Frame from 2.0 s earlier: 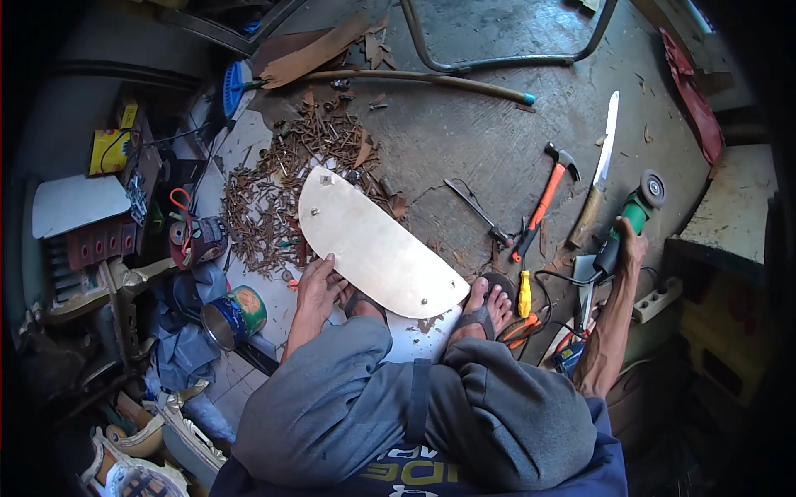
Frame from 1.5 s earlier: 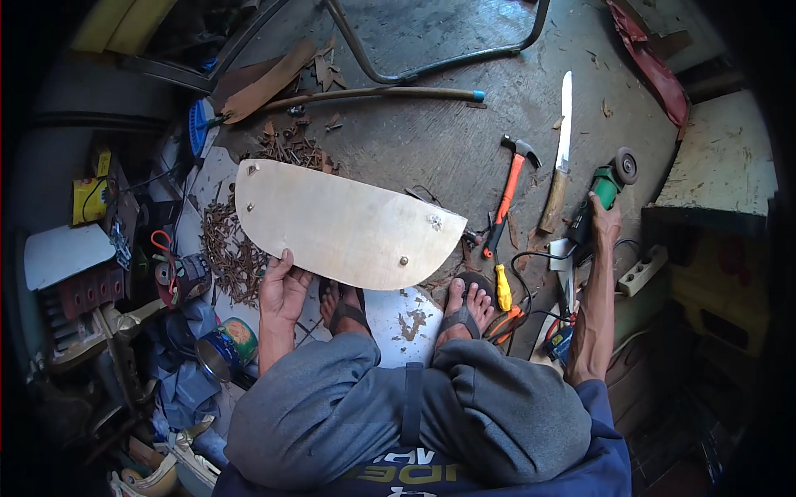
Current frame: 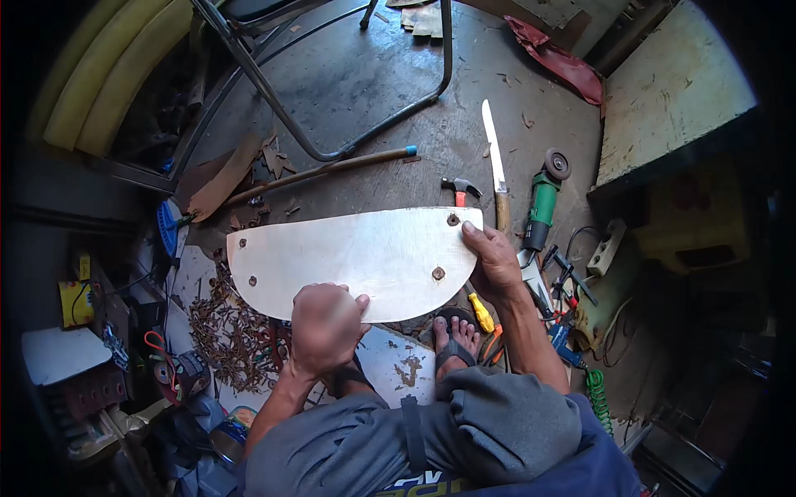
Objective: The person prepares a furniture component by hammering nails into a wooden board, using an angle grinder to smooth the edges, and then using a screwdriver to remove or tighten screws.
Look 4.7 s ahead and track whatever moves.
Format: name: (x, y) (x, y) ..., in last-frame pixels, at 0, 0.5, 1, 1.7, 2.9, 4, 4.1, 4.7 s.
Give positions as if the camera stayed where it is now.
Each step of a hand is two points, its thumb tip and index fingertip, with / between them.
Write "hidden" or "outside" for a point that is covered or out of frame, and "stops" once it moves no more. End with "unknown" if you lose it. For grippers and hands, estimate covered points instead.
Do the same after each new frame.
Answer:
curved pale wooden board: (354, 261) (351, 282) (344, 299) (345, 304) (337, 270) (302, 275) (295, 275) (244, 300)
yellow-handled screwdriver: (479, 308) (479, 308) (479, 308) (479, 308) (479, 308) (403, 292) stops
left hand: (352, 321)/(364, 299) (236, 286)/(233, 275) (274, 290)/(265, 279) (273, 281)/(273, 284) (353, 291)/(343, 242) (304, 267)/(303, 244) (302, 268)/(300, 244) (298, 278)/(293, 250)
right hand: (466, 224)/(449, 225) (476, 234)/(459, 231) (490, 232)/(487, 231) (490, 233)/(487, 231) (458, 269)/(457, 265) (435, 315)/(411, 279) (433, 314)/(408, 278) (429, 308)/(403, 279)

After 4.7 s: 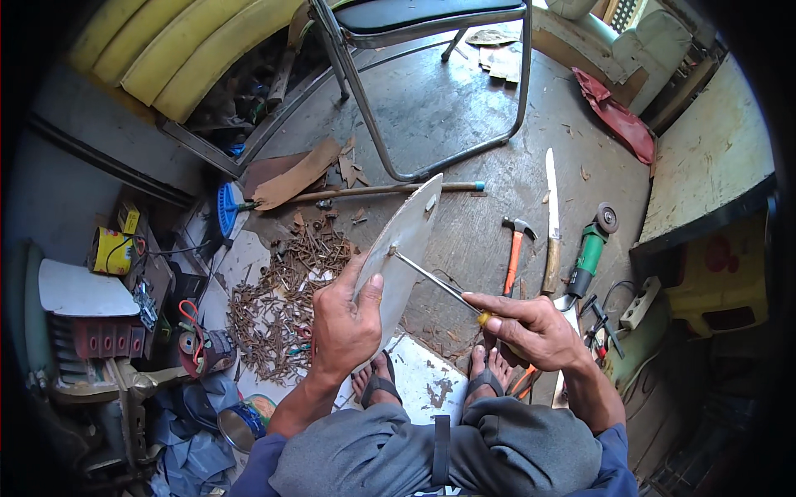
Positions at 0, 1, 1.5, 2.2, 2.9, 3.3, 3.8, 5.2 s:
curved pale wooden board: (396, 263) (394, 249) (394, 249) (380, 238) (374, 245) (374, 243) (340, 231) (300, 274)
yellow-handled screwdriver: (470, 308) (477, 323) (469, 316) (454, 309) (439, 286) (450, 304) (475, 302) (489, 306)
left hand: (376, 278)/(376, 252) (385, 278)/(387, 249) (390, 269)/(390, 251) (373, 256)/(373, 235) (367, 257)/(368, 237) (366, 258)/(367, 239) (328, 253)/(322, 233) (237, 303)/(239, 293)
right hand: (490, 324)/(469, 296) (490, 315)/(454, 318) (470, 333)/(462, 300) (462, 327)/(448, 285) (452, 312)/(448, 282) (451, 317)/(458, 300) (459, 317)/(471, 309) (480, 315)/(482, 311)

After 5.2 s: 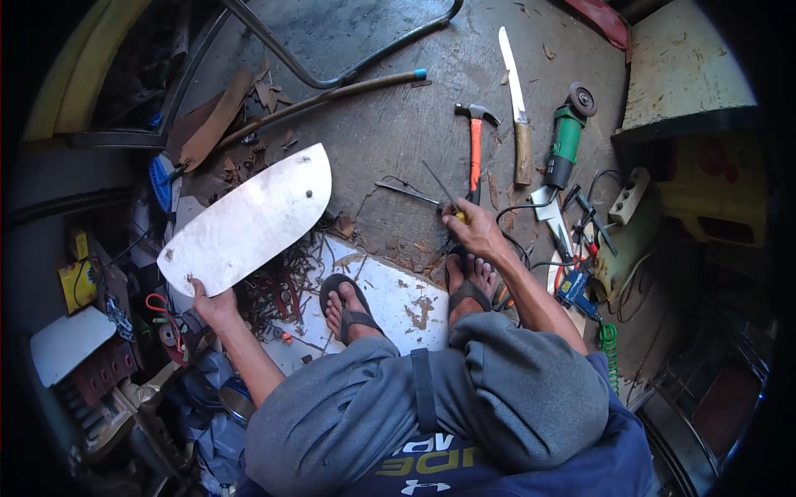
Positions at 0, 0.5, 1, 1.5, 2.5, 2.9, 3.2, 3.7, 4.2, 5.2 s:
curved pale wooden board: (246, 221) (287, 261) (293, 260) (331, 272) (344, 276) (345, 276) (345, 277) (348, 278) (341, 266) (342, 264)
yellow-handled screwdriver: (455, 209) (376, 235) (405, 182) (399, 181) (385, 189) (390, 193) (382, 201) (389, 191) (438, 232) (413, 223)
left hand: (193, 277)/(194, 265) (244, 332)/(246, 333) (303, 219)/(284, 198) (332, 222)/(326, 209) (354, 207)/(344, 198) (360, 201)/(351, 195) (357, 201)/(350, 197) (359, 202)/(351, 197) (338, 202)/(335, 196) (338, 200)/(335, 196)
right hand: (446, 219)/(448, 214) (386, 246)/(385, 236) (409, 196)/(412, 187) (377, 194)/(379, 192) (360, 198)/(361, 192) (365, 202)/(368, 190) (362, 202)/(365, 191) (368, 199)/(376, 193) (453, 257)/(439, 224) (434, 245)/(415, 218)

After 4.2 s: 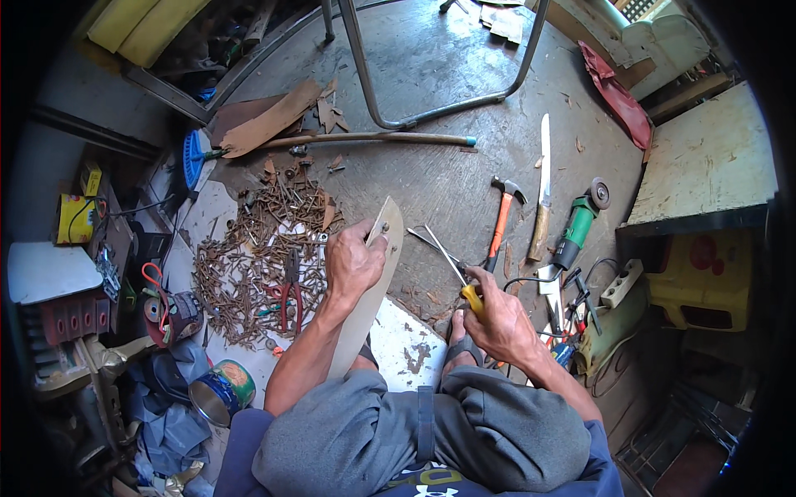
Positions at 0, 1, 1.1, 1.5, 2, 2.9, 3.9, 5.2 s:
yellow-handled screwdriver: (465, 286) (451, 273) (452, 273) (458, 270) (466, 262) (461, 273) (468, 259) (457, 281)
right hand: (473, 310)/(468, 279) (464, 295)/(453, 269) (464, 295)/(454, 268) (472, 293)/(474, 272) (484, 291)/(486, 270) (478, 291)/(476, 261) (487, 284)/(491, 262) (477, 301)/(481, 279)

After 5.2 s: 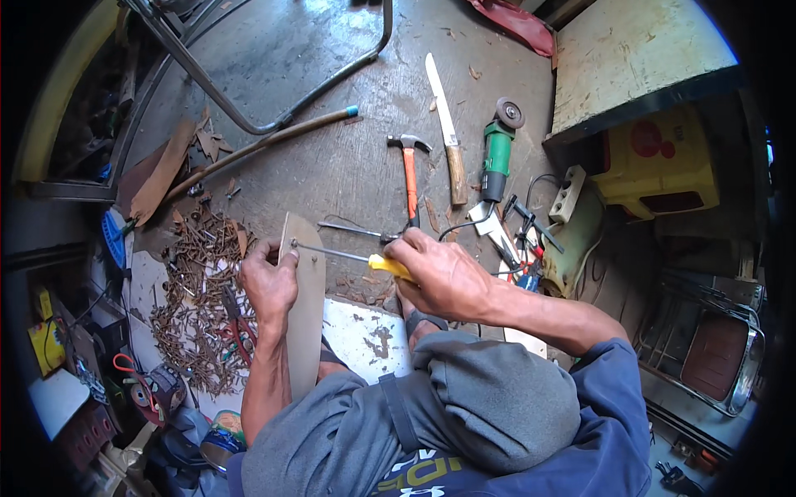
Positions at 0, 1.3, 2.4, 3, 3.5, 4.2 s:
right hand: (400, 275)/(398, 250) (390, 263)/(388, 238) (386, 263)/(396, 262) (392, 279)/(392, 251) (406, 274)/(393, 246) (401, 270)/(399, 248)

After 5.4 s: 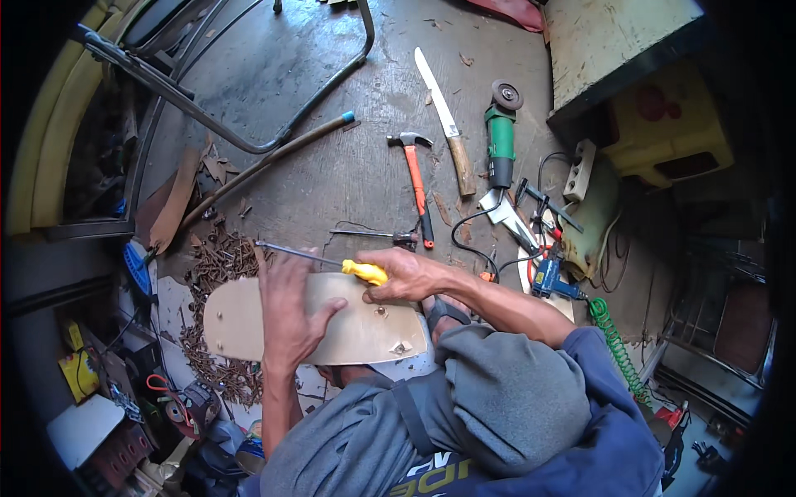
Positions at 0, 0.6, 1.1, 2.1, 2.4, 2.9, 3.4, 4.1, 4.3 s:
curved pale wooden board: (317, 319) (285, 329) (298, 328) (289, 341) (289, 337) (293, 338) stops
yellow-handled screwdriver: (346, 266) (478, 176) (477, 184) (399, 236) (437, 211) (521, 196) (387, 221) (483, 205) (480, 204)
machete with wooden handle: (446, 122) (437, 129) stops
left hand: (334, 297)/(312, 255) (253, 304)/(253, 303) (262, 303)/(266, 297) (253, 320)/(258, 317) (253, 321)/(258, 316) (258, 323)/(262, 320) (264, 315)/(267, 313) (267, 314)/(270, 314) (261, 323)/(265, 322)
right hand: (367, 298)/(361, 275) (477, 197)/(484, 183) (470, 202)/(484, 200) (396, 260)/(401, 251) (440, 227)/(447, 218) (518, 210)/(526, 203) (381, 240)/(396, 233) (477, 213)/(486, 208) (473, 211)/(483, 211)

